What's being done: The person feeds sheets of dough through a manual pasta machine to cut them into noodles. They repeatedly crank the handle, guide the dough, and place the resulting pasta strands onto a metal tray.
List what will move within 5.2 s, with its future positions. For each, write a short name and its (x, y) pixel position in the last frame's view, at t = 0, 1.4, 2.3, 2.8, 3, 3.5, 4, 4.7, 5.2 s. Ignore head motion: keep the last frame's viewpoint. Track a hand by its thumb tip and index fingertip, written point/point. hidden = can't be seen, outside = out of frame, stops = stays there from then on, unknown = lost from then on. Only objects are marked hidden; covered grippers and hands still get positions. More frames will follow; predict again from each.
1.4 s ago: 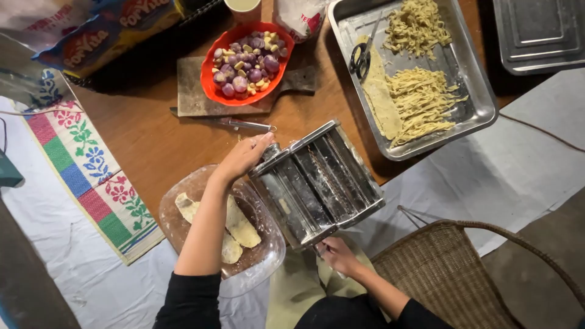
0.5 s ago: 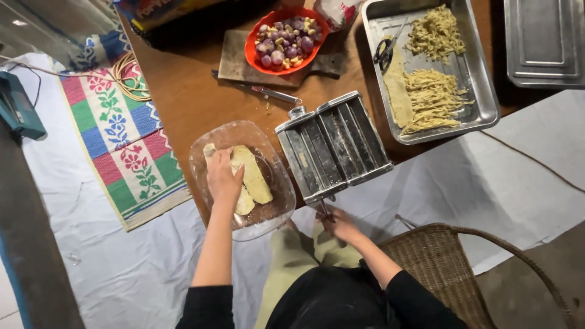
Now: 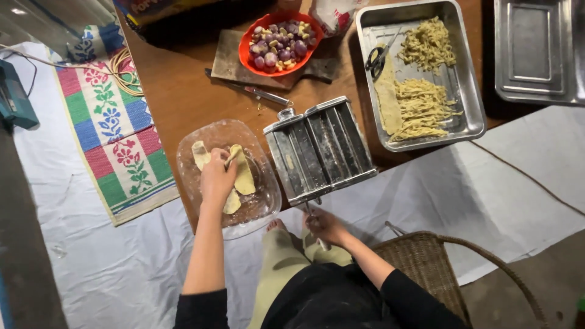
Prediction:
metal crank handle with white grip: (313, 218) (293, 227) (305, 250) (351, 218) (350, 211) (306, 216) (285, 243) (346, 223) (338, 210)
wide yellow dough sheet: (241, 171) (280, 159) (272, 168) (271, 169) (272, 168) (274, 167) (275, 167) (278, 165) (281, 165)
left hand: (236, 160)/(228, 158) (285, 176)/(264, 138) (262, 176)/(251, 158) (249, 169)/(231, 156) (252, 169)/(239, 155) (255, 177)/(245, 162) (261, 176)/(252, 162) (265, 172)/(255, 155) (266, 172)/(258, 155)
right hand: (308, 230)/(308, 214) (285, 234)/(283, 234) (282, 259)/(299, 278) (347, 227)/(360, 238) (350, 216)/(358, 226) (290, 223)/(294, 231) (259, 255)/(272, 263) (340, 235)/(356, 250) (338, 215)/(336, 220)

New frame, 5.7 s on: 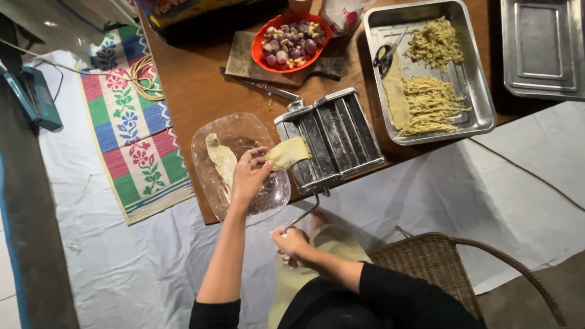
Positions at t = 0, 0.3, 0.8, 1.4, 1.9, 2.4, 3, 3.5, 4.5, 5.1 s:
metal crank handle with white grip: (292, 224) (294, 228) (345, 215) (325, 211) (288, 226) (321, 224) (353, 202) (317, 211) (325, 223) (356, 201)
wide yellow dough sheet: (288, 153) (289, 150) (294, 150) (295, 150) (294, 146) (297, 145) (299, 145) (300, 146) (305, 144) (306, 141)
left hand: (273, 162)/(266, 148) (275, 158)/(271, 148) (282, 155)/(275, 141) (283, 156)/(277, 144) (283, 155)/(282, 150) (270, 148)/(275, 143) (276, 152)/(274, 145) (266, 156)/(267, 149) (264, 148)/(272, 144) (267, 150)/(277, 148)
right hand: (272, 235)/(271, 242) (267, 241)/(285, 251) (338, 230)/(349, 237) (321, 209)/(323, 218) (266, 236)/(273, 241) (299, 239)/(329, 251) (352, 206)/(354, 213) (301, 222)/(303, 228) (304, 240)/(324, 250) (353, 203)/(356, 210)

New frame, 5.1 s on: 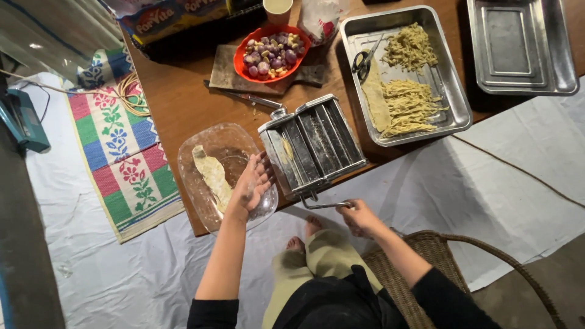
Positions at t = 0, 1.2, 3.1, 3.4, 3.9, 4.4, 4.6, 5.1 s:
metal crank handle with white grip: (338, 205) (310, 222) (343, 202) stops
wide yellow dough sheet: (287, 149) hidden (252, 171) (264, 174) (293, 165) (370, 122) (377, 117) (361, 114)
left hand: (250, 160)/(261, 157) (239, 142)/(280, 148) (269, 198)/(269, 182) (275, 207)/(280, 213) (303, 207)/(305, 201) (386, 155)/(387, 140) (395, 141)/(391, 129) (380, 138)/(364, 129)
right hand: (336, 207)/(339, 214) (297, 237)/(321, 247) (243, 149)/(239, 153) (257, 133)/(251, 130) (283, 113)/(280, 110) (373, 70)/(372, 70) (381, 67)/(381, 69) (368, 68)/(369, 67)

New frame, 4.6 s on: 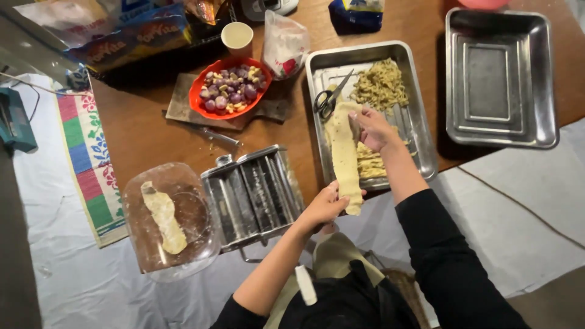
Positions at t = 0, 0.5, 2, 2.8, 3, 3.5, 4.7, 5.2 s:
wide yellow dough sheet: (345, 157) (334, 149) (338, 139) (340, 131) stops
floured dough strip: (164, 218) (164, 218) (164, 218) (164, 218) (164, 218) (178, 217) (188, 227) (207, 196)
black-handled scissors: (330, 99) (330, 99) (286, 104) stops
left hand: (349, 198)/(350, 180) (344, 181)/(331, 168) (338, 161)/(336, 151) (223, 173)/(223, 161) (180, 197)/(177, 188) (167, 207)/(158, 196) (180, 226)/(183, 203) (192, 194)/(192, 169)
right hand: (345, 112)/(346, 112) (338, 106)/(340, 104) (304, 94)/(305, 96) (269, 137)/(261, 129) (255, 145)/(247, 138) (216, 198)/(208, 192) (184, 232)/(189, 232) (256, 222)/(257, 208)

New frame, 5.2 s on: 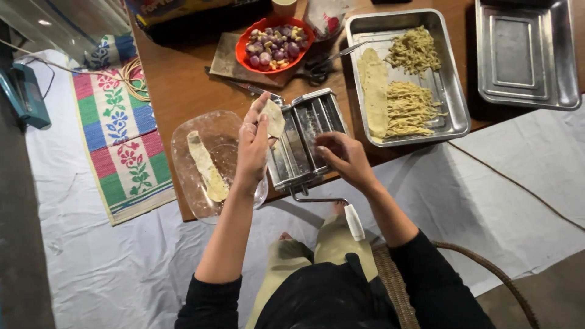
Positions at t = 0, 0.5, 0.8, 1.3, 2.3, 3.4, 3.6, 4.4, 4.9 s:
metal crank handle with white grip: (337, 200) (337, 200) (338, 201) (313, 207) (308, 213) (263, 226) (282, 223) (308, 209) (264, 224)
floured dough strip: (272, 121) (268, 116) (267, 124) (264, 136) (258, 146) (262, 148) stops
left hand: (260, 117)/(261, 93) (265, 119)/(253, 89) (265, 131)/(254, 99) (255, 145)/(249, 115) (237, 159)/(234, 145) (247, 162)/(247, 150) (249, 162)/(248, 150) (252, 162)/(252, 147) (257, 163)/(256, 150)
right hand: (315, 151)/(314, 140) (347, 193)/(349, 192) (344, 210)/(344, 214) (310, 217)/(307, 211) (302, 227)/(299, 228) (243, 247)/(250, 247) (264, 245)/(269, 244) (304, 214)/(312, 210) (248, 244)/(254, 243)

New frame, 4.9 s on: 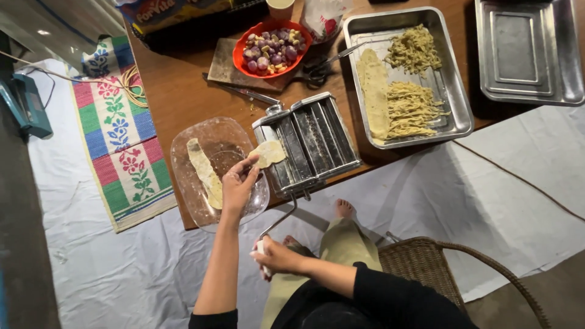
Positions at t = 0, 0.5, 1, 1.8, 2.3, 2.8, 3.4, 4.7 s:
metal crank handle with white grip: (268, 230) (320, 219) (314, 216) (283, 231) (342, 207) (309, 217) (264, 235) (339, 211)
floured dough strip: (268, 154) (272, 153) (275, 154) (277, 149) (283, 148) (281, 150) (279, 147) hidden
left hand: (259, 169)/(258, 156) (262, 164)/(262, 158) (266, 164)/(258, 151) (239, 156)/(253, 153) (247, 159)/(260, 157) (241, 154)/(256, 151) (204, 161)/(221, 153) (243, 143)/(274, 142)
right hand: (252, 252)/(258, 250) (319, 235)/(316, 240) (316, 224)/(317, 218) (266, 257)/(270, 256) (345, 217)/(341, 214) (310, 223)/(308, 224) (247, 263)/(248, 256) (344, 223)/(336, 219)

